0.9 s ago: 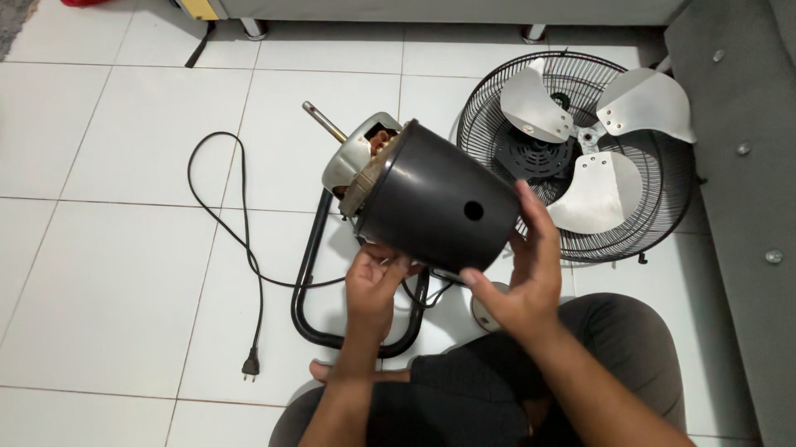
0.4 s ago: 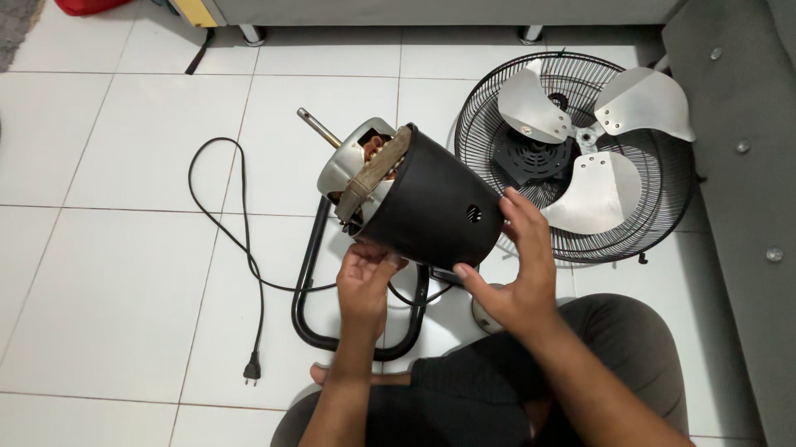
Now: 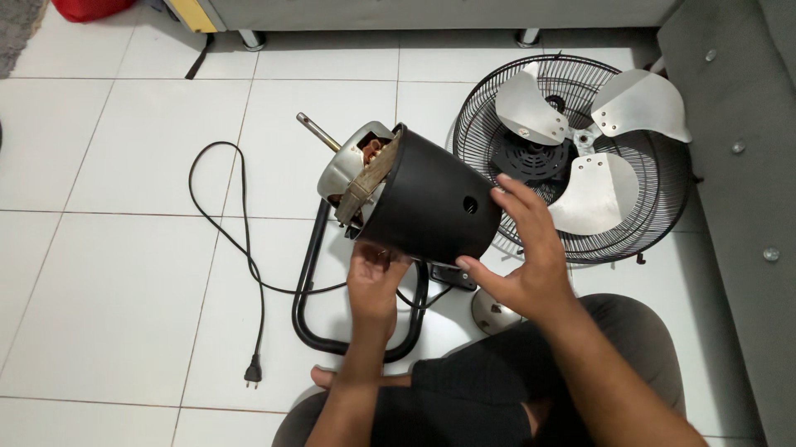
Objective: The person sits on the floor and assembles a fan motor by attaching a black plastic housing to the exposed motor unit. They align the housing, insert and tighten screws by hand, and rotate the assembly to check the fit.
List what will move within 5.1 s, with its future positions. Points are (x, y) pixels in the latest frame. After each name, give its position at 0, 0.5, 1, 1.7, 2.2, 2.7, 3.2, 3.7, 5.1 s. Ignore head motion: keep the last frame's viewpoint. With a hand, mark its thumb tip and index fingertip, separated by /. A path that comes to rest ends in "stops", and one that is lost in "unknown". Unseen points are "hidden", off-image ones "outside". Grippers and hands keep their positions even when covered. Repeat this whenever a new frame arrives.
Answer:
black plastic motor housing: (432, 201) (427, 203) (429, 211) (424, 203) (429, 201) (421, 201) (401, 198) (403, 196) (395, 195)
silver fan motor on black tubular stand: (357, 168) (358, 167) (362, 171) (361, 168) (360, 161) (367, 157) (344, 155) (351, 150) (338, 152)
left hand: (407, 258)/(385, 236) (404, 255)/(385, 235) (402, 253)/(386, 235) (399, 249)/(389, 235) (390, 247)/(378, 227) (375, 246)/(372, 236) (359, 243)/(354, 243) (365, 240)/(355, 235) (476, 342)/(465, 328)
right hand: (461, 261)/(497, 191) (482, 239)/(465, 203) (478, 229)/(465, 204) (478, 220)/(474, 208) (475, 267)/(505, 185) (436, 288)/(491, 188) (545, 277)/(544, 266) (497, 298)/(490, 282) (469, 330)/(450, 307)

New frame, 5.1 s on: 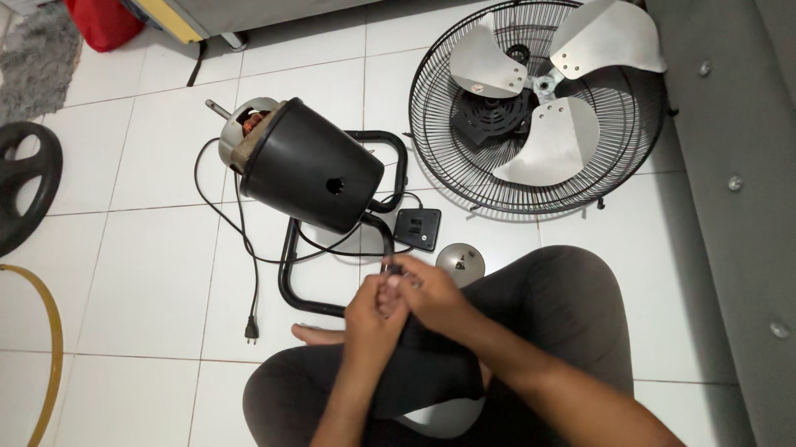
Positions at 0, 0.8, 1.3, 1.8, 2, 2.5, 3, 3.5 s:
black plastic motor housing: (313, 166) (342, 190) (354, 181) (370, 191) (371, 196) (350, 182) (362, 191) (363, 188)
silver fan motor on black tubular stand: (249, 134) (275, 162) (290, 145) (314, 165) (312, 170) (274, 149) (285, 159) (291, 154)
black-handled screwdriver: (393, 268) (422, 239) (434, 231) (446, 223) (458, 227) (447, 234) (453, 213) (464, 213)
left hand: (405, 295)/(396, 283) (295, 250)/(281, 240) (308, 257)/(295, 244) (316, 269)/(305, 260) (319, 273)/(306, 269) (347, 258)/(386, 220) (356, 239)/(401, 213) (366, 223)/(396, 201)
right hand: (393, 284)/(381, 264) (414, 248)/(415, 242) (384, 222)/(390, 196) (432, 228)/(432, 219) (443, 235)/(444, 223) (438, 244)/(431, 217) (442, 241)/(441, 221) (435, 245)/(435, 226)

